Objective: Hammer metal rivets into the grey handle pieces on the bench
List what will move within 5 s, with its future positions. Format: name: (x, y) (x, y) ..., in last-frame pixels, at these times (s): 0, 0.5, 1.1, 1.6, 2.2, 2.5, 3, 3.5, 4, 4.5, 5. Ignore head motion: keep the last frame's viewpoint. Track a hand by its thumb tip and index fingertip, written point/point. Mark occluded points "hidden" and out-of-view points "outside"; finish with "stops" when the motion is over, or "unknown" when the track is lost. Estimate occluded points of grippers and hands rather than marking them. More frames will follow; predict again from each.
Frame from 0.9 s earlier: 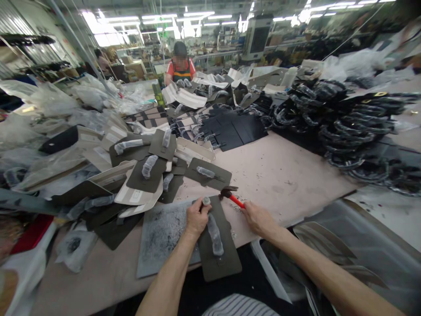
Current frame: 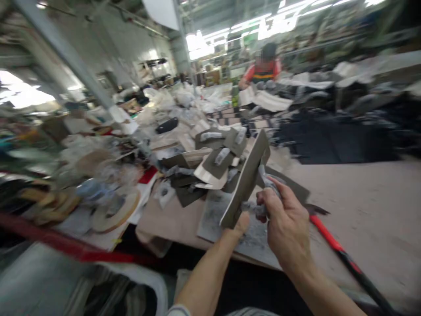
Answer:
claw hammer with red and black handle: (334, 246) (334, 246) (334, 246) (334, 246) (334, 246) (334, 246) (332, 243) (418, 217) (334, 240) (341, 239) (341, 239)
metal rivet punch: (248, 202) (237, 201) (240, 196) (241, 197) (266, 200) (267, 200) (272, 204) (274, 205) (274, 208) (269, 202) (251, 174)
grey panel with wrapped handle: (289, 187) (289, 187) (271, 169) (275, 239) (281, 243) (280, 244) (279, 244) (279, 244) (279, 246) (283, 247) (280, 237)
right hand: (258, 191)/(256, 179) (240, 206)/(236, 201) (276, 170)/(273, 165) (270, 231)/(270, 223) (288, 231)/(289, 220) (331, 242)/(338, 238) (328, 228)/(327, 236) (388, 209)/(380, 217) (326, 233)/(328, 240) (276, 248)/(268, 241) (281, 222)/(281, 221)

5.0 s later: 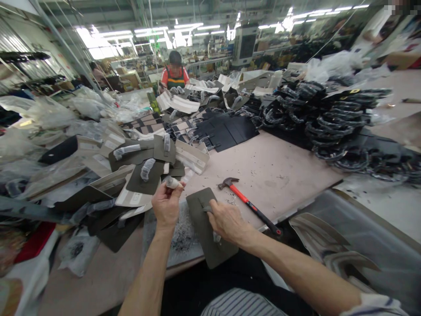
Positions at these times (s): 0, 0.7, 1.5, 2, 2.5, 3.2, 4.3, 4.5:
claw hammer with red and black handle: (249, 203) (249, 203) (245, 203) (240, 203) (234, 191) (242, 203) (233, 193) (233, 193)
metal rivet punch: (171, 183) (193, 199) (191, 200) (193, 201) (196, 202) (197, 202) (173, 217) (174, 220)
grey panel with wrapped handle: (212, 227) (212, 231) (211, 232) (213, 234) (212, 233) (209, 233) outside hidden
left hand: (183, 185)/(180, 183) (200, 201)/(199, 198) (197, 201)/(197, 200) (198, 203)/(199, 201) (199, 204)/(202, 202) (199, 205)/(202, 203) (180, 220)/(179, 215) (179, 220)/(179, 216)
right hand: (210, 213)/(211, 211) (203, 217)/(206, 214) (247, 208)/(249, 206) (236, 199)/(238, 207) (230, 194)/(235, 199) (238, 204)/(241, 206) outside outside

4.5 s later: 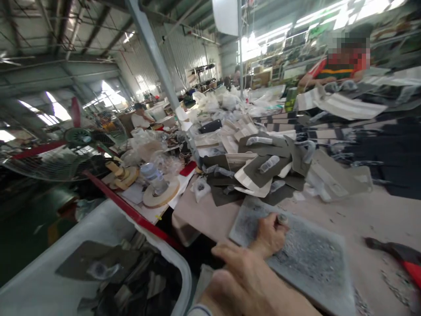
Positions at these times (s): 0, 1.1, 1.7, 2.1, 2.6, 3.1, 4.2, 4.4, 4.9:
claw hammer with red and black handle: (411, 270) (411, 270) (411, 270) (411, 270) (411, 270) (411, 270) outside outside outside
metal rivet punch: (281, 220) (277, 204) (284, 203) (283, 203) (283, 202) (308, 206) (327, 220) (334, 226) (332, 227)
grey panel with wrapped handle: (339, 178) (339, 178) (339, 173) (330, 176) (365, 206) (325, 274) (331, 278) stops
left hand: (288, 226)/(289, 222) (288, 209)/(281, 208) (296, 207)/(286, 207) (293, 204)/(285, 204) (293, 207)/(288, 206) (322, 214)/(313, 207) (338, 228)/(336, 226) (337, 232)/(343, 233) (334, 233)/(340, 235)
right hand: (218, 274)/(211, 253) (300, 268)/(300, 244) (370, 174)/(373, 177) (339, 184)/(335, 175) (399, 237)/(373, 212) outside/(314, 277) outside outside outside

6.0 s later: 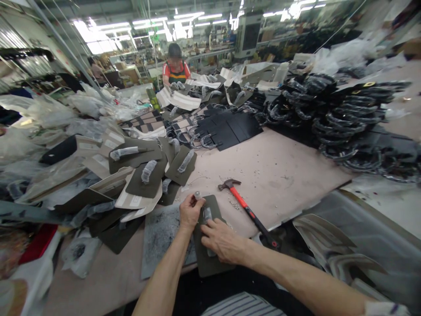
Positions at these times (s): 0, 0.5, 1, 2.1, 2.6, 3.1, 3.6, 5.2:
claw hammer with red and black handle: (247, 208) (247, 208) (247, 208) (247, 208) (246, 208) (241, 195) (259, 182) hidden
metal rivet punch: (196, 197) (185, 192) (195, 200) (199, 201) (202, 203) (201, 203) (203, 203) hidden
left hand: (204, 200)/(201, 196) (193, 194)/(190, 192) (202, 200)/(200, 199) (204, 203)/(205, 202) (206, 206)/(207, 203) stops
right hand: (211, 251)/(206, 245) (218, 214)/(219, 207) (206, 216)/(207, 202) (206, 221)/(208, 222) (240, 210)/(243, 203) (233, 198)/(236, 204) (243, 189)/(244, 194) unknown

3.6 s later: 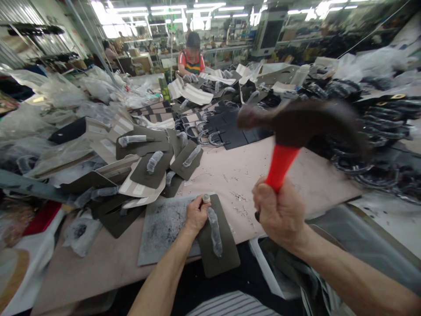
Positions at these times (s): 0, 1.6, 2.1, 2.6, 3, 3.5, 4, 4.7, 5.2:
claw hammer with red and black handle: (273, 184) hidden hidden (248, 204) stops
metal rivet punch: (206, 199) hidden hidden hidden (163, 208) (166, 209) (165, 207) (167, 204) (196, 191)
grey panel with wrapped handle: (188, 160) (188, 160) (188, 160) (188, 160) (188, 160) (188, 160) (189, 162) (211, 228) (211, 229)

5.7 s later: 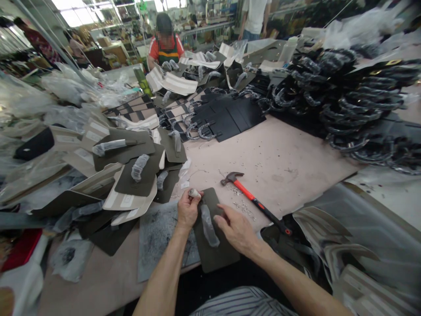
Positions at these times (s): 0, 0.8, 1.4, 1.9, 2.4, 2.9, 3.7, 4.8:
claw hammer with red and black handle: (253, 199) (244, 187) (235, 207) (251, 209) (251, 209) (251, 209) (249, 203) (244, 215)
metal rivet punch: (193, 194) (200, 195) (201, 197) (200, 196) (172, 189) (191, 197) (198, 199) (207, 204)
grey panel with wrapped handle: (214, 230) (214, 228) (216, 230) (215, 228) (201, 236) (218, 233) stops
left hand: (200, 195)/(199, 193) (202, 200)/(206, 198) (202, 200)/(205, 199) (202, 201)/(205, 198) (182, 188)/(181, 187) (200, 200)/(198, 197) (205, 200)/(206, 198) (208, 205)/(211, 204)
right hand: (218, 216)/(216, 206) (238, 191)/(239, 199) (230, 205)/(237, 210) (228, 214)/(218, 199) (212, 223)/(209, 220) (208, 221)/(211, 217) (248, 205)/(251, 204) (239, 211)/(243, 216)

